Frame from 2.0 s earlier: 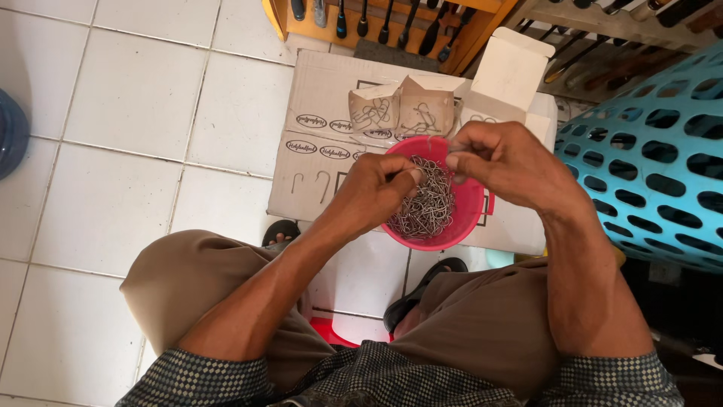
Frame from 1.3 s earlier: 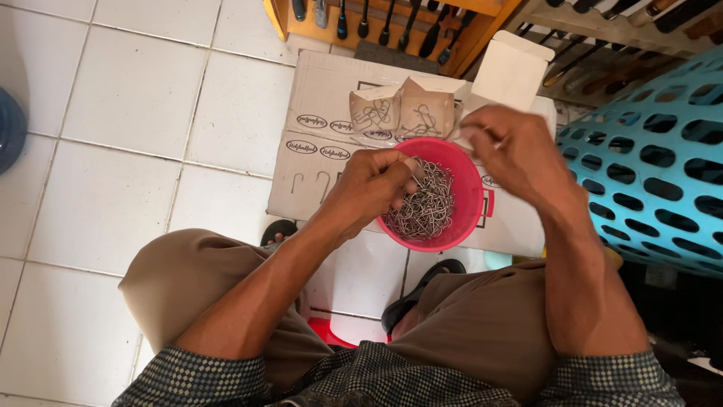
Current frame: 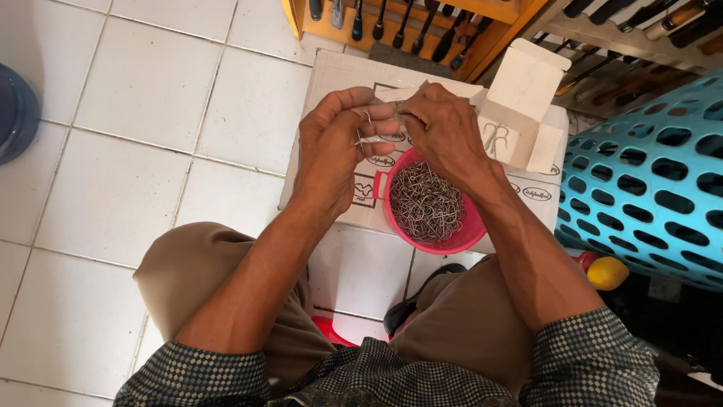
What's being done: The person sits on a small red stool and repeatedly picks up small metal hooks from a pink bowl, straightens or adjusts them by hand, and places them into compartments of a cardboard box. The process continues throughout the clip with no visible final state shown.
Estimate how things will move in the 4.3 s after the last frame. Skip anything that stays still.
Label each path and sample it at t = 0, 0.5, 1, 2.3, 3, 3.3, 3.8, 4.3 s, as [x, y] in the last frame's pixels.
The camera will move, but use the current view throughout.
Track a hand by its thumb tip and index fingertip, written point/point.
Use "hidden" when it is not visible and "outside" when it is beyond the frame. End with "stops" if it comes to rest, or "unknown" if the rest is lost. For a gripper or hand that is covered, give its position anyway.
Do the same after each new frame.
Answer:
metal fishing hook: [364, 129] [357, 121] hidden hidden [432, 182] [400, 155] [404, 149] [383, 134]
metal fishing hook: hidden hidden hidden [442, 182] [449, 174] [440, 159] [416, 154] [469, 127]
left hand: [360, 116]/[374, 98] [352, 114]/[366, 90] [356, 107]/[370, 88] [407, 155]/[428, 148] [431, 179]/[439, 182] [403, 126]/[420, 131] [398, 145]/[413, 121] [380, 133]/[397, 113]
right hand: [407, 116]/[400, 117] [401, 114]/[394, 111] [423, 171]/[424, 180] [453, 171]/[446, 172] [459, 165]/[453, 154] [456, 170]/[455, 167] [427, 170]/[430, 166] [476, 131]/[474, 126]

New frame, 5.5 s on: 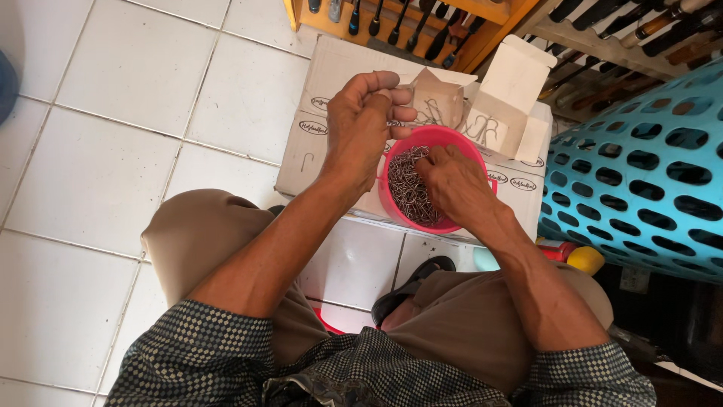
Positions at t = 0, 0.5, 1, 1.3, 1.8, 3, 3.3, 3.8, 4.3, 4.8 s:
metal fishing hook: hidden hidden hidden [440, 165] [506, 124] hidden hidden hidden hidden hidden
left hand: [386, 95]/[400, 80] [385, 98]/[402, 83] [392, 104]/[410, 93] [421, 138]/[430, 136] [413, 140]/[427, 135] [404, 120]/[417, 114] [405, 118]/[418, 112] [404, 118]/[419, 113] [405, 121]/[420, 116] [408, 124]/[422, 119]
right hand: [433, 174]/[429, 173] [417, 187]/[428, 183] [438, 168]/[444, 177] [461, 158]/[449, 157] [528, 114]/[522, 105] [423, 182]/[406, 172] [441, 174]/[432, 174] [460, 184]/[457, 182] [425, 178]/[427, 178] [459, 157]/[456, 159]

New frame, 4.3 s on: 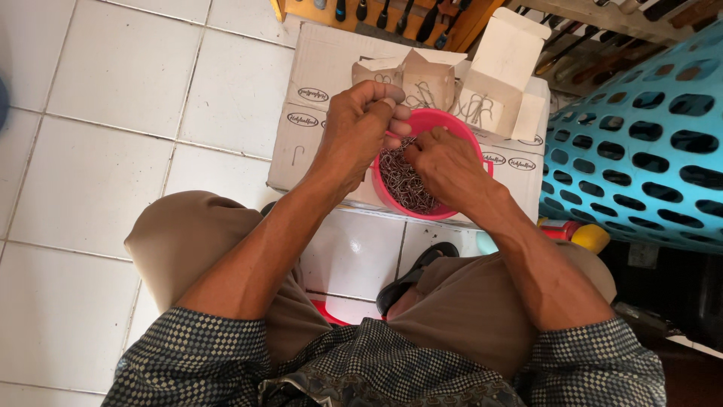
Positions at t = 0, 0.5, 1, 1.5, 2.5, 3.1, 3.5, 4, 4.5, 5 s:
metal fishing hook: hidden hidden [443, 148] [444, 150] [424, 119] [407, 96] [380, 89] [372, 99] [391, 70] [380, 75]
left hand: [389, 104]/[404, 97] [392, 107]/[407, 101] [420, 149]/[433, 145] [418, 151]/[431, 146] [413, 123]/[424, 132] [362, 64]/[384, 73] [351, 61]/[371, 73] [366, 74]/[382, 84] [342, 73]/[355, 57] [330, 62]/[344, 45]
right hand: [418, 162]/[420, 163] [448, 137]/[445, 140] [459, 135]/[444, 135] [457, 133]/[444, 133] [435, 121]/[430, 117] [418, 95]/[417, 100] [389, 89]/[388, 95] [375, 103]/[376, 112] [409, 69]/[402, 76] [394, 71]/[384, 74]

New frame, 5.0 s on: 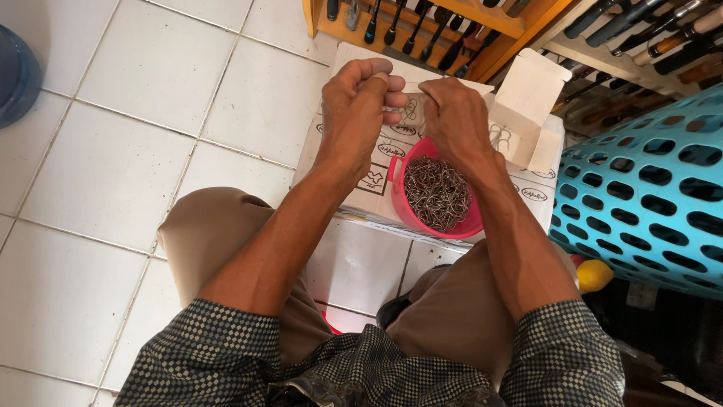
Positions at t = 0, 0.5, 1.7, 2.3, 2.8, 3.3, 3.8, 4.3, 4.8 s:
metal fishing hook: hidden hidden hidden hidden [471, 178] [471, 168] [472, 164] [474, 166] [471, 172]
left hand: [380, 81]/[393, 67] [387, 78]/[401, 66] [417, 114]/[432, 107] [416, 115]/[432, 110] [448, 146]/[455, 156] [456, 171]/[465, 173] stops
right hand: [430, 96]/[419, 97] [441, 165]/[428, 162] [464, 173]/[449, 163] [460, 178]/[469, 190] [488, 174]/[481, 171] [489, 160]/[476, 161] [492, 177]/[474, 164] [473, 174]/[467, 179] [473, 192]/[465, 166]

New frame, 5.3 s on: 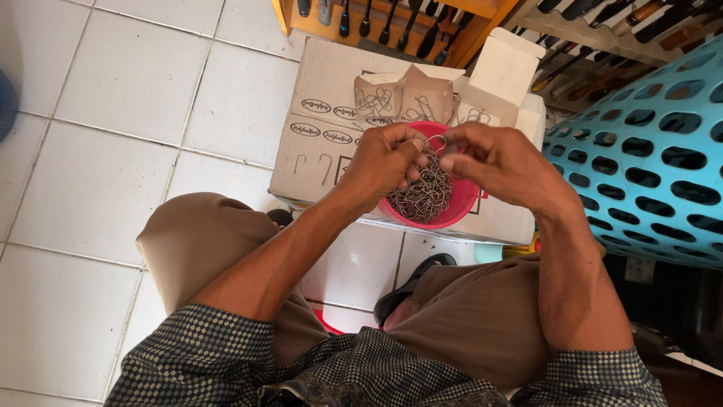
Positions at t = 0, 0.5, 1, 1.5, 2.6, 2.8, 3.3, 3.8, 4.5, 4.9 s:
metal fishing hook: hidden [410, 164] [409, 162] [399, 144] [386, 160] [384, 156] [407, 164] [416, 170] [401, 166] [396, 160]
metal fishing hook: [436, 144] [426, 162] [448, 133] [502, 110] hidden hidden hidden hidden hidden hidden
metal fishing hook: hidden hidden hidden hidden hidden hidden [457, 155] [438, 167] [484, 134] [510, 128]
left hand: [419, 144]/[429, 145] [415, 119]/[432, 148] [414, 136]/[425, 139] [395, 138]/[413, 127] [386, 131]/[402, 136] [382, 128]/[398, 133] [404, 133]/[420, 138] [412, 140]/[427, 144] [405, 148]/[414, 145] [398, 144]/[409, 140]
right hand: [445, 164]/[440, 149] [442, 153]/[430, 149] [472, 131]/[464, 122] [517, 107]/[512, 93] [430, 173]/[430, 175] [440, 172]/[439, 169] [464, 146]/[462, 141] [444, 156]/[444, 153] [506, 127]/[505, 116] [528, 124]/[523, 118]

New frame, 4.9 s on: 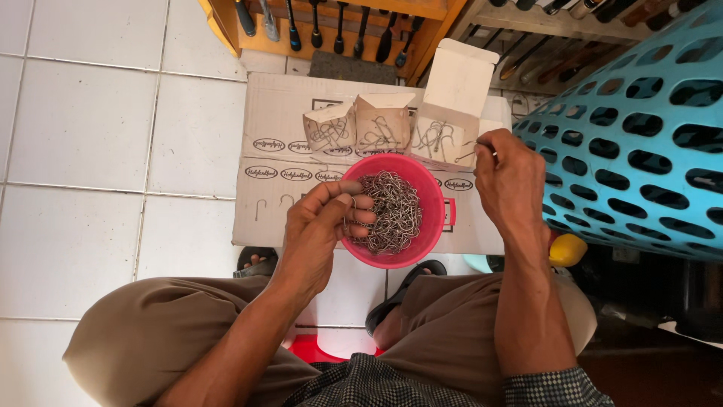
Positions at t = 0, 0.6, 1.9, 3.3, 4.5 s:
metal fishing hook: [468, 150] [450, 149] [439, 154] stops
right hand: [484, 148]/[478, 142] [473, 143]/[468, 132] [407, 210]/[401, 209] [394, 211]/[391, 209] [372, 206]/[373, 203]

